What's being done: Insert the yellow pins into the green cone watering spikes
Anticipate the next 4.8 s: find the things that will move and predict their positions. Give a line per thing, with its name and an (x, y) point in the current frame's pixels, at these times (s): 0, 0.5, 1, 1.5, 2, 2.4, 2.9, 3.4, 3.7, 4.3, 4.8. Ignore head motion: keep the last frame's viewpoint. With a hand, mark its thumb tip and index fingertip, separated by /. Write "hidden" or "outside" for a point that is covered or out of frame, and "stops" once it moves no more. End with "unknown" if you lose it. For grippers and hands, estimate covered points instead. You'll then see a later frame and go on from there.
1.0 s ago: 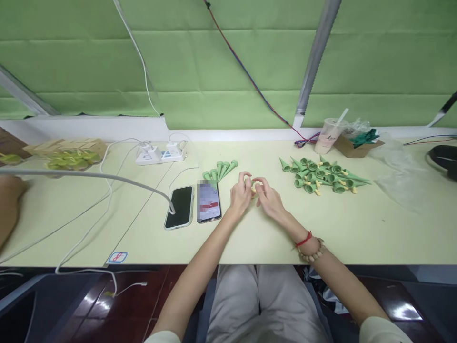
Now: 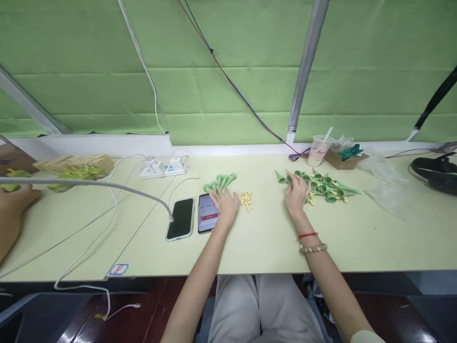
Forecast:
green cone watering spike: (289, 182) (282, 187) (278, 189) (278, 189) (277, 189) (277, 188) (277, 189) (277, 189) (282, 188) stops
green cone watering spike: (230, 180) (230, 180) (230, 180) (230, 180) (230, 180) (230, 180) (230, 180) (232, 179) (234, 182) (239, 185) (239, 176)
left hand: (234, 194)/(227, 190) (239, 192)/(233, 188) (240, 189)/(232, 189) (230, 184)/(223, 180) (230, 185)/(223, 184) (231, 185)/(227, 183) (233, 185)/(229, 184) (242, 192)/(240, 191) (238, 192)/(241, 193) (236, 194)/(240, 198) (235, 187)/(233, 179)
right hand: (292, 185)/(287, 175) (281, 188)/(279, 179) (273, 190)/(269, 184) (274, 190)/(269, 185) (273, 190)/(269, 185) (273, 190)/(269, 185) (272, 190)/(268, 185) (271, 191)/(266, 186) (262, 196)/(256, 192) (252, 209)/(247, 204) (256, 205)/(250, 201)

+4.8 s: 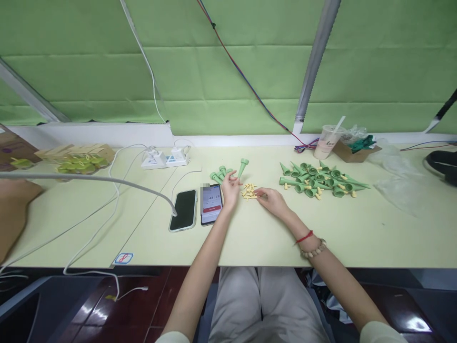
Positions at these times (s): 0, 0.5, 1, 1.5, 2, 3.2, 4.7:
green cone watering spike: (243, 168) (235, 165) (233, 173) (236, 176) (245, 176) (256, 181) (253, 188)
yellow pin: (254, 194) (257, 186) (263, 185) (267, 185) (268, 180) (262, 184) (255, 197)
left hand: (238, 179)/(236, 171) (243, 175)/(244, 168) (245, 174)/(242, 170) (253, 179)/(241, 166) (258, 182)/(239, 165) (258, 191)/(258, 172) (251, 182)/(257, 189)
right hand: (259, 198)/(253, 194) (262, 190)/(254, 184) (264, 187)/(260, 185) (263, 184)/(266, 182) (266, 181)/(266, 180) (262, 185)/(262, 183) (256, 194)/(256, 203)

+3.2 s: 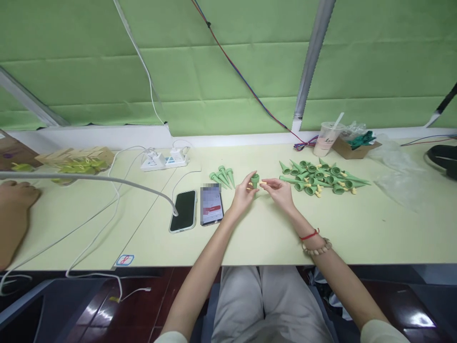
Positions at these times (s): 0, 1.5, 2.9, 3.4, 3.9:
yellow pin: (261, 183) (255, 196) (252, 194) (254, 190) (255, 192)
left hand: (257, 190)/(257, 171) (250, 181)/(256, 189) (247, 178)/(252, 189) (247, 177)/(251, 184) unknown
right hand: (261, 184)/(261, 182) (254, 193)/(256, 202) (254, 195)/(255, 198) (254, 188)/(252, 194) (252, 195)/(255, 198)

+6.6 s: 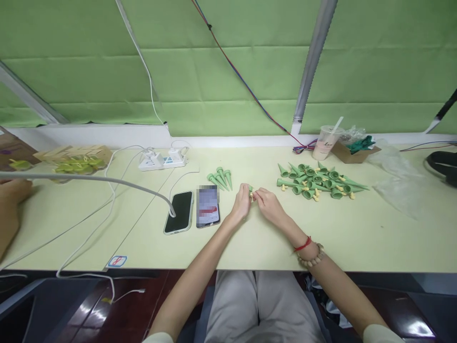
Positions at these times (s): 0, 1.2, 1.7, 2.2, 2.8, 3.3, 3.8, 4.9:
right hand: (254, 192)/(253, 202) (253, 193)/(251, 194) (254, 188)/(254, 203) (250, 195)/(248, 190) (252, 194)/(252, 199) (252, 192)/(256, 207) (254, 192)/(257, 204) (255, 185)/(253, 202)

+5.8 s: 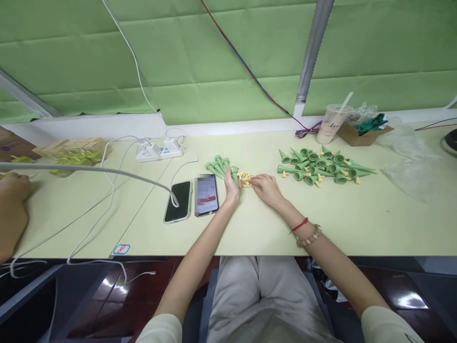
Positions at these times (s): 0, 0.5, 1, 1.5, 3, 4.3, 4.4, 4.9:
green cone watering spike: (235, 175) (237, 177) (237, 176) (240, 177) (244, 177) stops
left hand: (227, 164)/(237, 171) (230, 164)/(242, 172) (233, 165)/(242, 172) (236, 167)/(244, 172) (239, 169)/(247, 175) (238, 169)/(245, 173) (238, 169)/(245, 174) (246, 174)/(249, 174)
right hand: (255, 185)/(248, 183) (253, 179)/(249, 178) (255, 174)/(251, 171) (250, 178)/(248, 175) (255, 173)/(251, 189) (250, 176)/(252, 184) (251, 175)/(251, 186) (251, 173)/(253, 190)

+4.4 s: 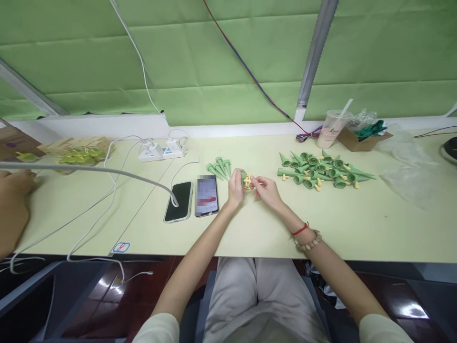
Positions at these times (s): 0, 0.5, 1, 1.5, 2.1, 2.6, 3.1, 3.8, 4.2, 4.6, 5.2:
left hand: (239, 170)/(246, 176) (247, 176)/(250, 177) (240, 171)/(246, 175) (243, 173)/(247, 175) (244, 176)/(247, 175) (240, 171)/(246, 175) (242, 170)/(247, 175) (249, 171)/(251, 176) (252, 171)/(250, 175) (251, 174)/(247, 174) (241, 169)/(248, 174)

